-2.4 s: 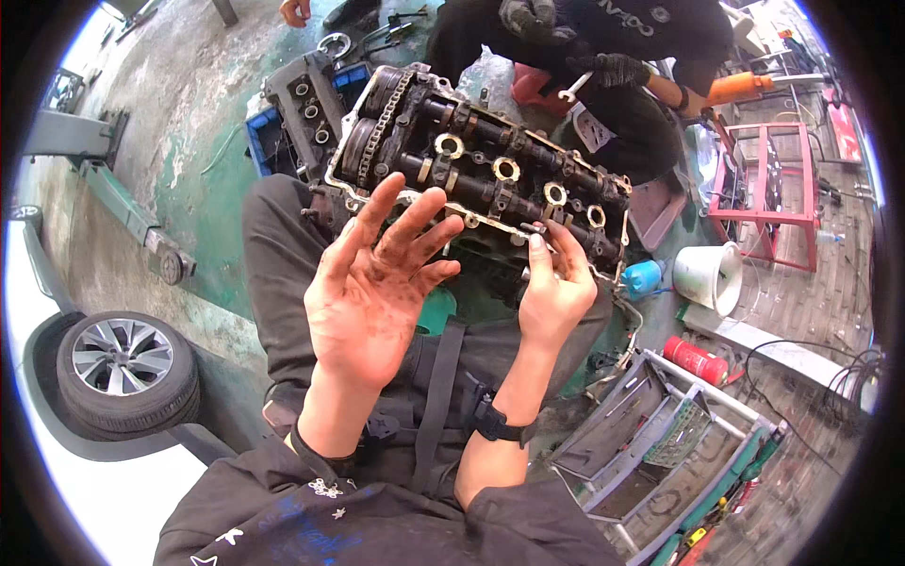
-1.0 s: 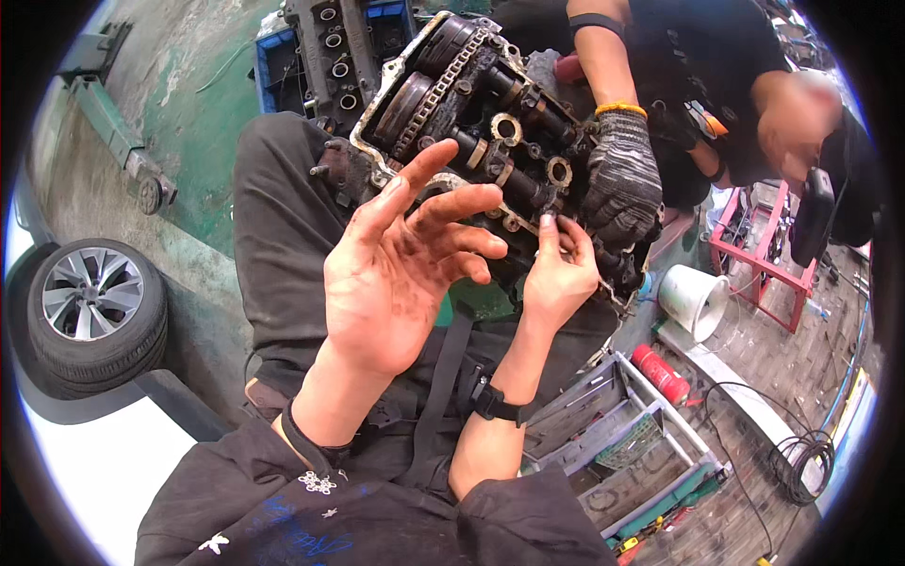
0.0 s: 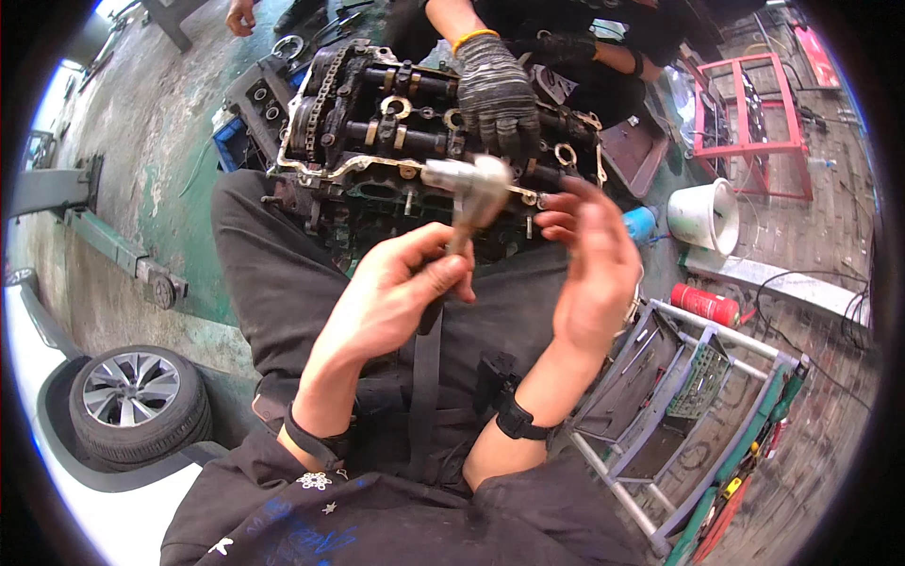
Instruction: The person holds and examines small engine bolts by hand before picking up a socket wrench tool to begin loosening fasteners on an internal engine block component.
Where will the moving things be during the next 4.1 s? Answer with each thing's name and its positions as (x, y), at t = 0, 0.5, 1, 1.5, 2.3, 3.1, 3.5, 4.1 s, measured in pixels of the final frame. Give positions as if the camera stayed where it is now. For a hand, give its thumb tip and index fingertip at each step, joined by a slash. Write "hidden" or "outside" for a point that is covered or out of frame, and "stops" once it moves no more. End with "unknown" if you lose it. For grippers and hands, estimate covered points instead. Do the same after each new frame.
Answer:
ratchet socket wrench with black handle: (458, 243) (422, 231) (408, 223) (410, 191) (352, 266) (301, 311) (301, 288) (309, 233)
left hand: (467, 257)/(473, 260) (415, 236)/(429, 233) (300, 219)/(297, 208) (463, 431)/(433, 443) (449, 443)/(461, 438) (459, 404)/(486, 399) (430, 427)/(421, 436) (429, 427)/(401, 426)
right hand: (582, 206)/(566, 179) (416, 210)/(434, 174) (392, 243)/(419, 183) (394, 204)/(416, 176) (303, 249)/(322, 237) (262, 303)/(268, 288) (273, 284)/(279, 269) (296, 255)/(312, 240)

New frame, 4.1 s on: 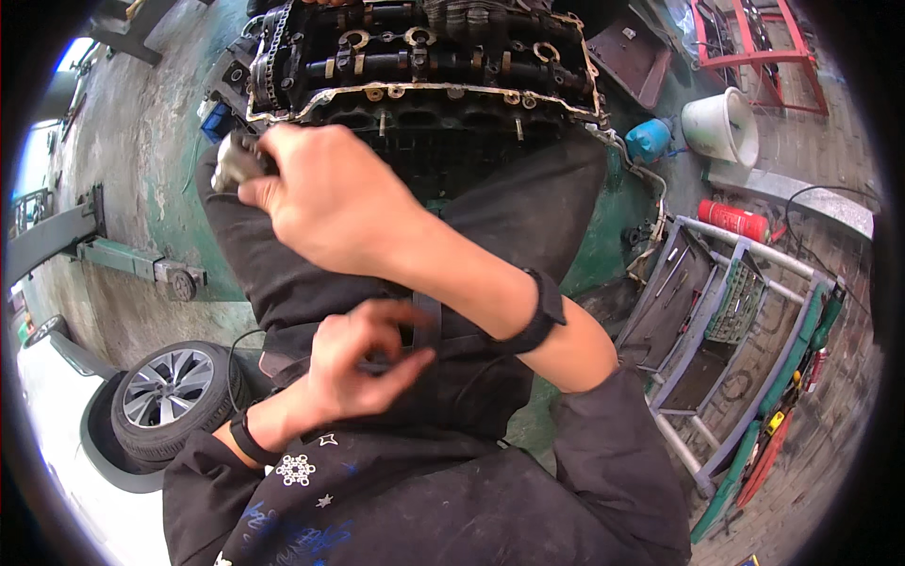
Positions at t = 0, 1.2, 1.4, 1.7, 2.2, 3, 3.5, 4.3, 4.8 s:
ratchet socket wrench with black handle: (262, 167) (313, 76) (307, 25) outside outside outside (291, 193) (298, 228) (261, 166)
left hand: (425, 357)/(390, 357) (479, 316)/(479, 273) (480, 318)/(480, 271) (494, 320)/(451, 324) (501, 325)/(450, 360) (492, 370)/(432, 416) (459, 301)/(451, 248) (519, 361)/(522, 311) (210, 211)/(179, 137)
right hand: (250, 190)/(268, 174) outside (289, 17)/outside outside outside (198, 48)/outside (226, 231)/(224, 207) (243, 252)/(246, 238) (269, 199)/(266, 137)

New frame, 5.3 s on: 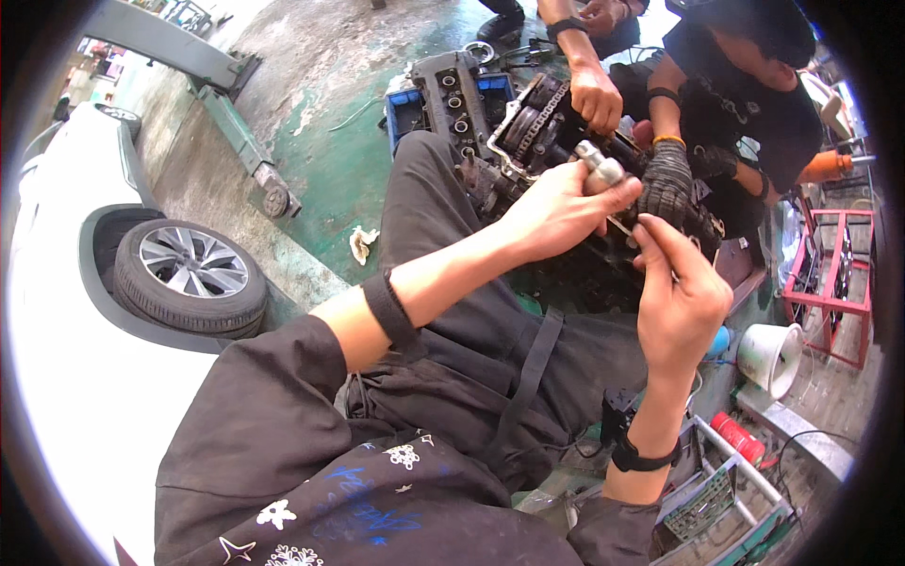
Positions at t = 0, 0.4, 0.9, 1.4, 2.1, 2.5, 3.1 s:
ratchet socket wrench with black handle: (583, 187) (543, 215) (549, 237) (554, 198) (581, 275) (573, 262) (584, 214)
left hand: (635, 190)/(609, 203) (613, 251)/(585, 233) (608, 278)/(587, 255) (611, 234)/(572, 221) (594, 292)/(584, 285) (601, 295)/(581, 275) (631, 244)/(606, 233)
right hand: (641, 235)/(645, 213) (492, 294)/(452, 191) (454, 278)/(407, 194) (439, 302)/(426, 224) (424, 212)/(468, 211) (437, 246)/(461, 229) (451, 326)/(447, 234)

